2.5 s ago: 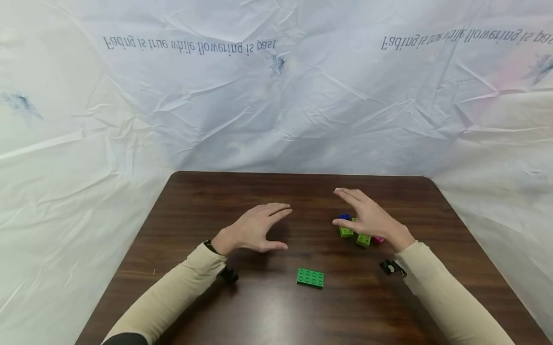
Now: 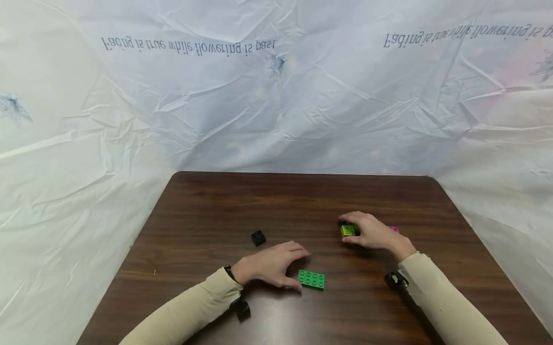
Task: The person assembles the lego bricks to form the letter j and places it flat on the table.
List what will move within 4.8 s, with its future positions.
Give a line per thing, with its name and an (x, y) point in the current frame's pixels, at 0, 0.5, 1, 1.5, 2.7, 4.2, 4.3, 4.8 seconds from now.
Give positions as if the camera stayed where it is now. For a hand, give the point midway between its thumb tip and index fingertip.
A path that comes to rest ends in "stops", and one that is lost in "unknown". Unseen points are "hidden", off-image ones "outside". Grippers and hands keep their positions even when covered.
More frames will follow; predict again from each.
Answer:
green rectangular lego brick: (312, 280) (312, 280) (312, 280) (311, 277) (299, 249) (298, 245) stops
lime square lego brick: (347, 231) (347, 231) (347, 231) (348, 233) (347, 232) (338, 231) (335, 229) (327, 231)
left hand: (309, 274) (310, 280) (312, 284) (310, 280) (297, 254) (297, 248) stops
right hand: (344, 231) (343, 232) (345, 235) (345, 235) (344, 236) (335, 232) (333, 232) (324, 234)

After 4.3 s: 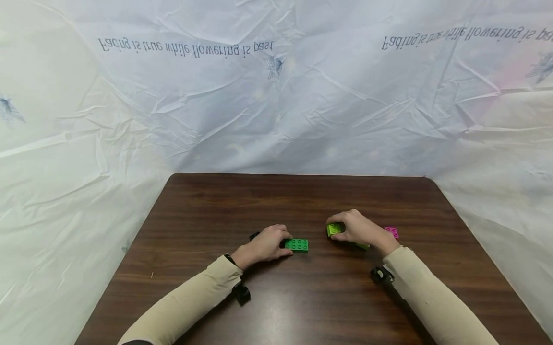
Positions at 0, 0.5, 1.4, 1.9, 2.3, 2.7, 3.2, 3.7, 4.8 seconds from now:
lime square lego brick: (334, 230) (325, 232) (312, 237) (310, 240) stops
left hand: (295, 249) (295, 249) (295, 249) (295, 250) (295, 249) (295, 249) (296, 249) (296, 250) (286, 243)
right hand: (331, 233) (323, 234) (307, 242) (305, 244) stops

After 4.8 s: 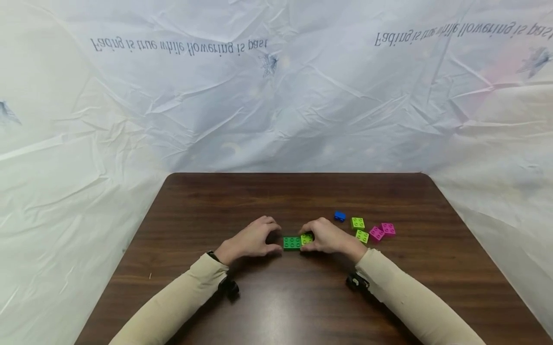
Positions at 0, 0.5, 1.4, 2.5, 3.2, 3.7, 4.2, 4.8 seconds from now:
black square lego brick: hidden hidden (255, 236) (262, 232) (272, 230) (276, 232) (278, 235) (280, 236)
left hand: (283, 240) (273, 240) (262, 239) (270, 234) (281, 234) (286, 235) (288, 236) (288, 238)

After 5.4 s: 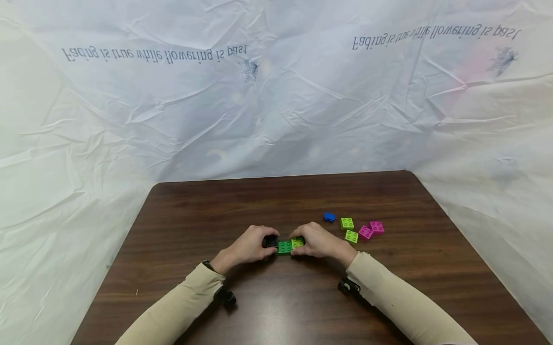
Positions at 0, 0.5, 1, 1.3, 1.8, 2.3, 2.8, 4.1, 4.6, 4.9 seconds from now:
right hand: (291, 248) (291, 247) (291, 247) (290, 247) (290, 247) (290, 248) (290, 248) (301, 228) (313, 222) (318, 221)

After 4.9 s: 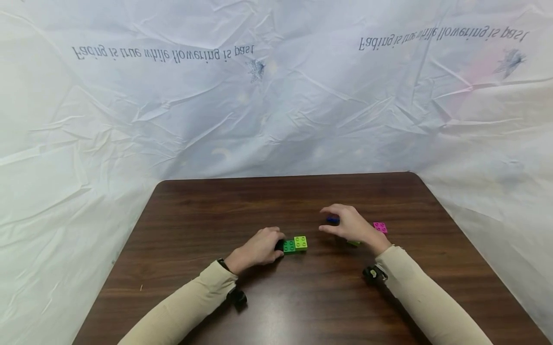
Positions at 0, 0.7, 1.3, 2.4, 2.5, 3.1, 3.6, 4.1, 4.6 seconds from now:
lime square lego brick: (351, 224) (351, 224) (351, 224) (350, 224) (350, 225) (350, 224) (347, 222) (340, 217) (331, 216)
right hand: (322, 222) (334, 225) (343, 225) (350, 225) (350, 225) (350, 226) (347, 224) (339, 220) (331, 218)

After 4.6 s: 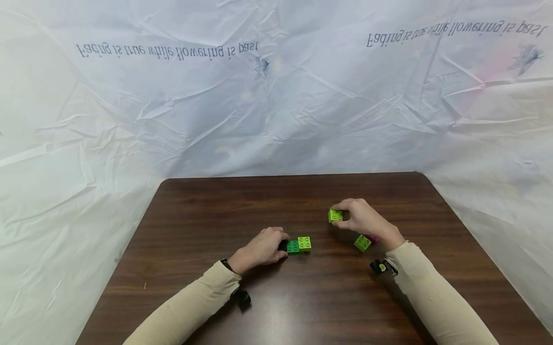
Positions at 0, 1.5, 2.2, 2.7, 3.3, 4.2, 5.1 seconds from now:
lime square lego brick: (335, 217) (312, 232) (306, 237) stops
right hand: (335, 218) (310, 235) (303, 242) stops

